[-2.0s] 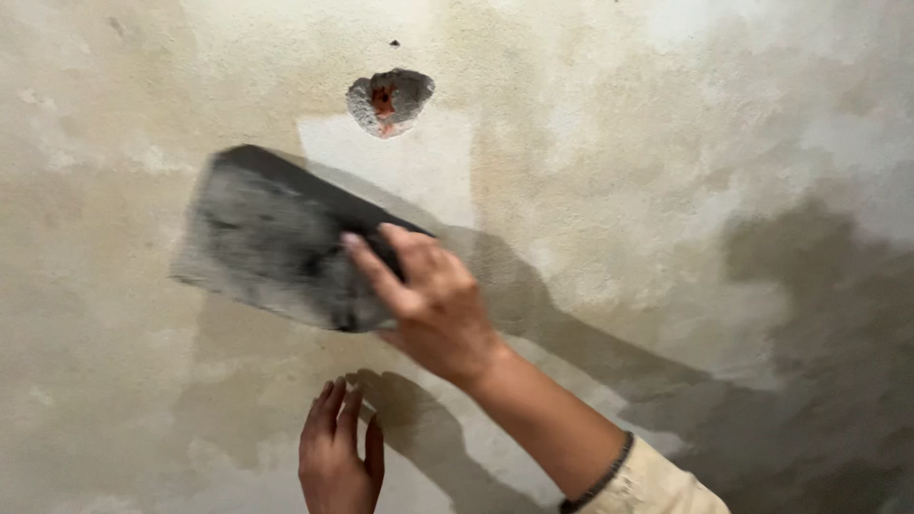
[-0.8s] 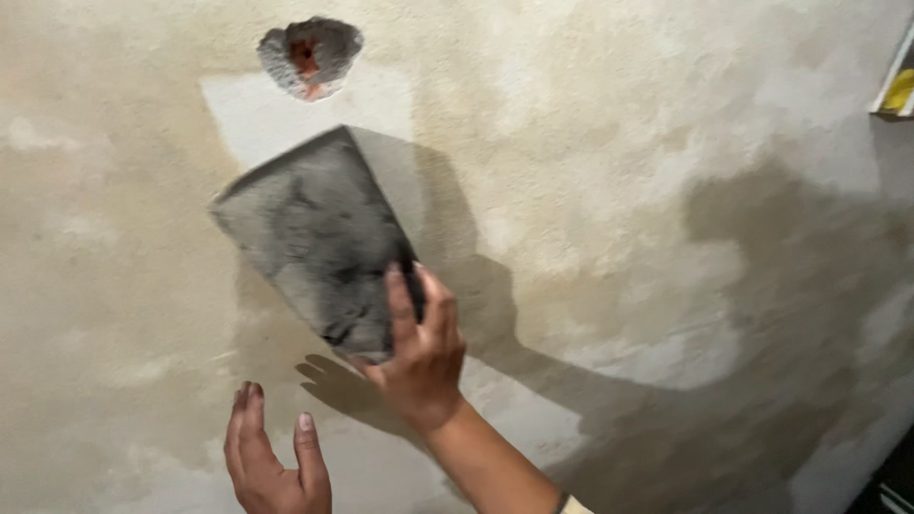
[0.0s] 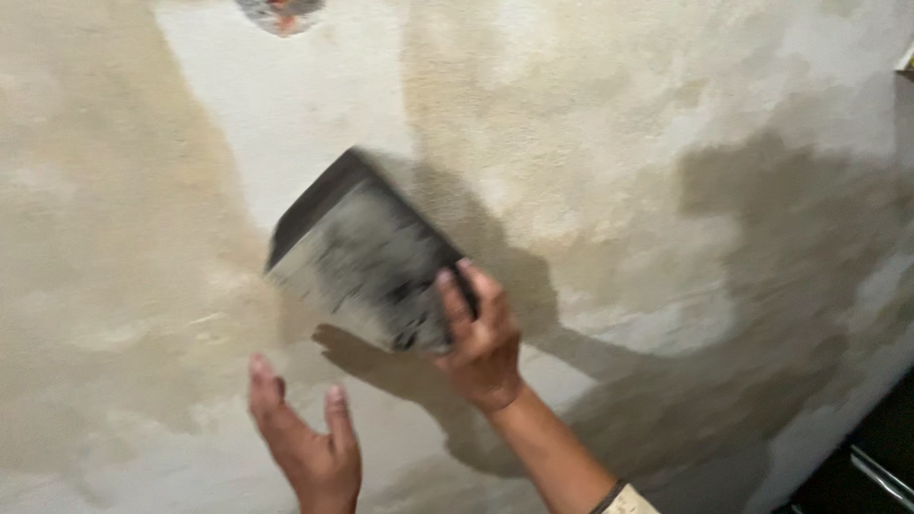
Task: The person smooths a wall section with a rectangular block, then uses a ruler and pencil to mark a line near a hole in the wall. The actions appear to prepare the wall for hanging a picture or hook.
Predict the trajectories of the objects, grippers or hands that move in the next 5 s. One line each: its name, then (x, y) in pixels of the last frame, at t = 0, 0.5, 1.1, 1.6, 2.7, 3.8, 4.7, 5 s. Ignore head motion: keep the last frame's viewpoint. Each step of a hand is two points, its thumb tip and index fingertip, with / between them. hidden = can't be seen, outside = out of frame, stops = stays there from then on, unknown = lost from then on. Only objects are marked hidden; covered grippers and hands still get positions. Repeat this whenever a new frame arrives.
dark gray rectangular sponge block: (368, 254) (678, 151) (835, 212) (645, 292) (156, 308) hidden outside outside
left hand: (333, 386)/(260, 362) (458, 346)/(413, 287) (456, 363)/(415, 303) (479, 367)/(443, 313) (227, 384)/(102, 346) unknown
right hand: (408, 333)/(446, 272) (624, 247)/(727, 190) (772, 262)/(862, 266) (584, 361)/(679, 341) (255, 429)/(273, 332) (212, 352)/(247, 280) (131, 340)/(116, 272) outside

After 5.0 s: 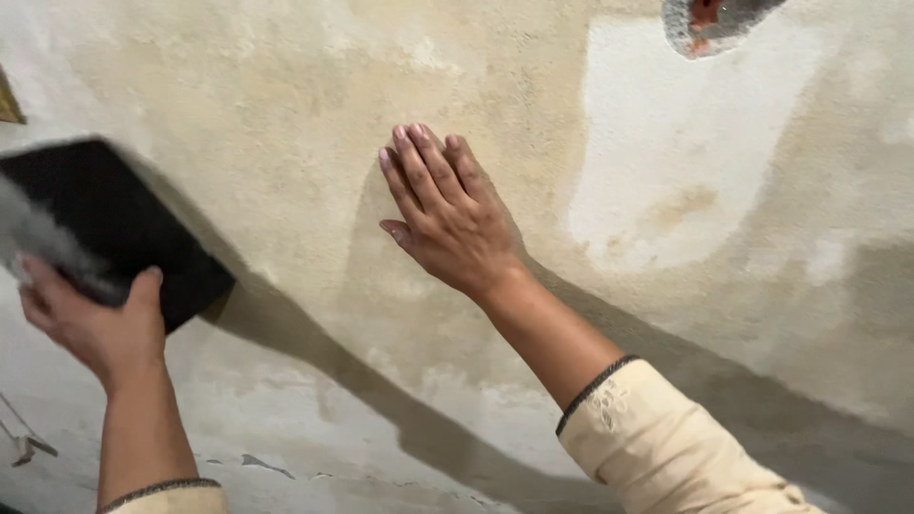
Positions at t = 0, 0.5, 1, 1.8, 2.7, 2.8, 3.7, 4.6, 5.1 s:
dark gray rectangular sponge block: (100, 231) (191, 200) (303, 272) (206, 370) (218, 381) (230, 387) (729, 30) (498, 312) outside
left hand: (156, 284)/(33, 265) (241, 265)/(123, 236) (355, 342)/(260, 289) (253, 380)/(166, 409) (274, 405)/(170, 434) (267, 405)/(163, 455) (542, 271)/(462, 213) (499, 288)/(446, 254) (614, 252)/(581, 201)
right hand: (381, 224)/(387, 146) (423, 217)/(426, 157) (426, 201)/(404, 147) (428, 203)/(410, 161) (318, 399)/(300, 325) (334, 421)/(306, 346) (638, 142)/(829, 47) (543, 332)/(525, 310) (798, 124)/outside

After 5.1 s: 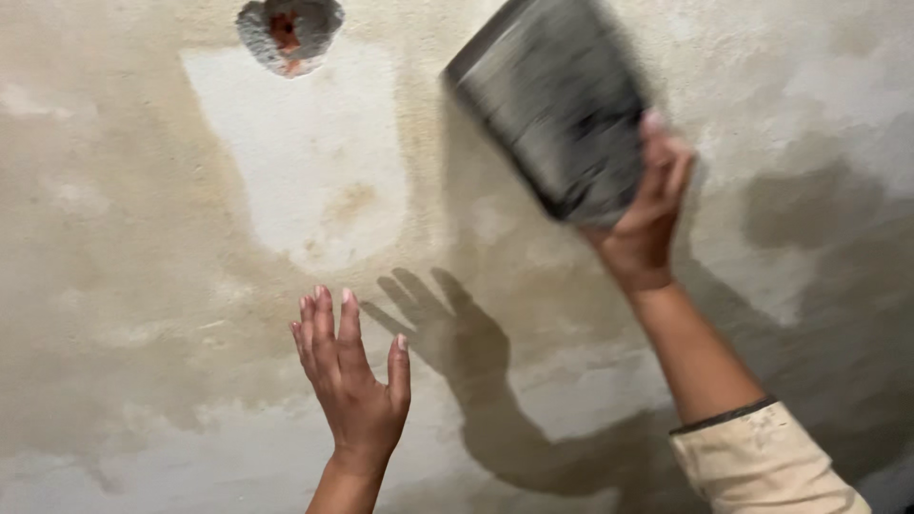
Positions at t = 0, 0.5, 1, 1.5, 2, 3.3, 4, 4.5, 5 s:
dark gray rectangular sponge block: (560, 103) (769, 123) (429, 163) (363, 346) (651, 139) (680, 264) (428, 407) (607, 357) outside
left hand: (400, 338)/(347, 294) (426, 349)/(386, 301) (404, 340)/(352, 299) (414, 366)/(370, 327) (595, 346)/(585, 285) (566, 364)/(538, 313) (420, 457)/(342, 439) (612, 456)/(581, 401) (756, 373)/(774, 312)
right hand: (556, 209)/(652, 122) (687, 213)/(820, 192) (438, 282)/(527, 200) (414, 388)/(417, 344) (641, 257)/(769, 179) (630, 356)/(752, 331) (476, 466)/(504, 422) (626, 435)/(712, 397) (850, 353)/outside

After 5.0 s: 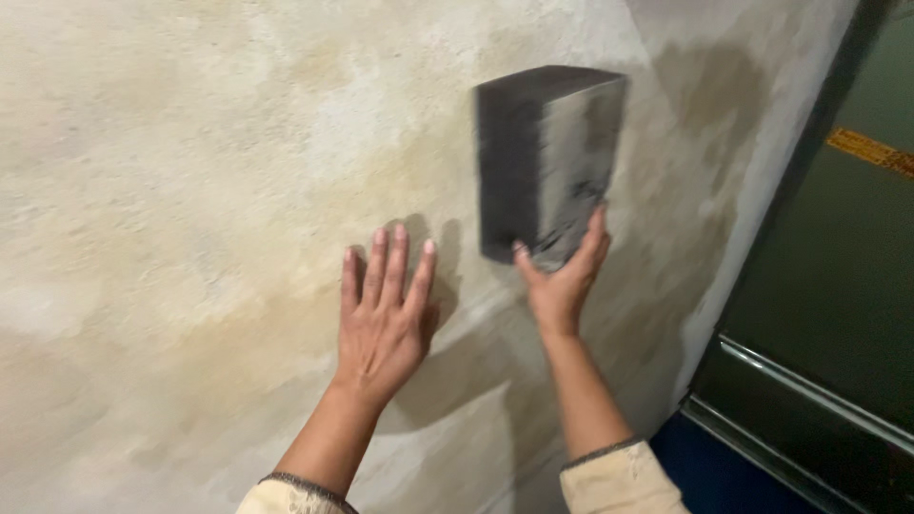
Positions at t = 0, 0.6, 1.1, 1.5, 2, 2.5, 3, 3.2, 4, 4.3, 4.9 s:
dark gray rectangular sponge block: (547, 164) (676, 194) (637, 159) (678, 212) (616, 252) (523, 310) (513, 240) (476, 272) (451, 114) (579, 129) outside
left hand: (435, 302)/(428, 244) (451, 288)/(440, 239) (455, 292)/(444, 244) unknown
right hand: (517, 251)/(599, 210) (639, 226)/(684, 238) (597, 223)/(666, 206) (644, 247)/(691, 252) (578, 294)/(637, 296) (496, 363)/(563, 338) (486, 311)/(567, 279) (438, 341)/(523, 305) (469, 230)/(541, 158) (539, 196)/(623, 168) (365, 170)/(461, 11)

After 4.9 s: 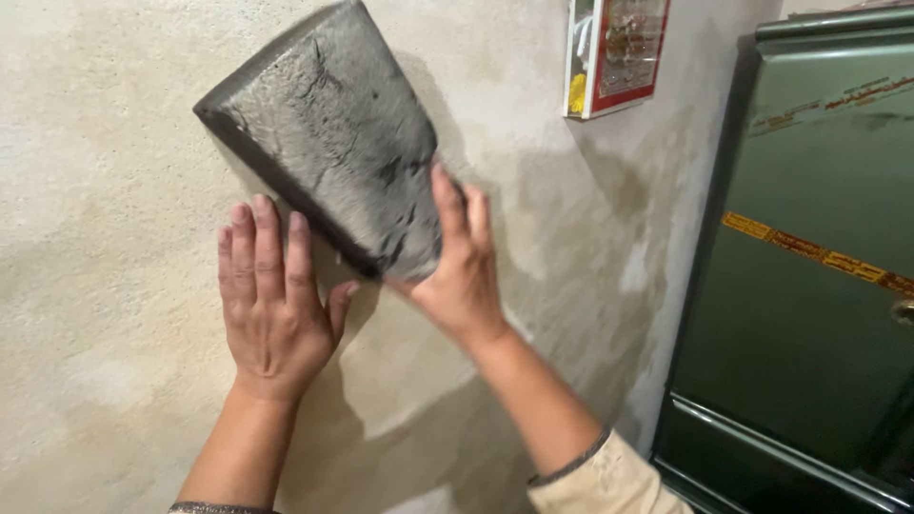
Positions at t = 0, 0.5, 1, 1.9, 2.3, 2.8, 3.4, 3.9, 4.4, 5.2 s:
dark gray rectangular sponge block: (331, 140) (518, 98) (437, 218) (527, 272) (464, 324) (361, 401) (243, 193) (278, 307) (495, 256) (757, 293)
left hand: (355, 276)/(294, 215) (349, 276)/(311, 220) (349, 295)/(302, 224) (365, 303)/(315, 234) (371, 299)/(328, 234) (320, 348)/(259, 278) (156, 399)/(61, 364) (184, 411)/(65, 378) (386, 404)/(333, 351) (697, 421)/(656, 344)
right hand: (366, 276)/(445, 161) (498, 184)/(573, 133) (420, 312)/(497, 253) (496, 331)/(562, 303) (434, 397)/(508, 356) (377, 499)/(443, 399) (272, 321)/(361, 213) (340, 394)/(368, 300) (498, 355)/(583, 273) (728, 391)/(895, 330)

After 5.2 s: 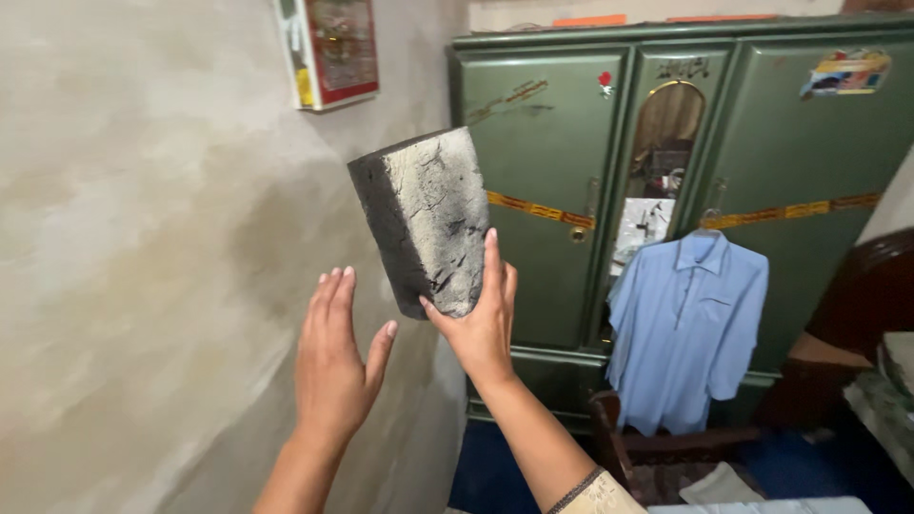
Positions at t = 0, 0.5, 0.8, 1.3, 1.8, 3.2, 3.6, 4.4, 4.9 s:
dark gray rectangular sponge block: (426, 221) (516, 236) (546, 249) (582, 257) (678, 250) outside outside (895, 475) outside
left hand: (391, 326)/(346, 271) (493, 327)/(462, 275) (542, 330)/(497, 285) (592, 329)/(538, 287) (675, 323)/(618, 276) (908, 432)/(848, 371) outside/(875, 423) outside/(835, 504) outside
right hand: (424, 303)/(500, 231) (507, 307)/(601, 250) (536, 319)/(636, 266) (570, 329)/(671, 272) (657, 328)/(765, 281) (899, 432)/outside outside outside outside

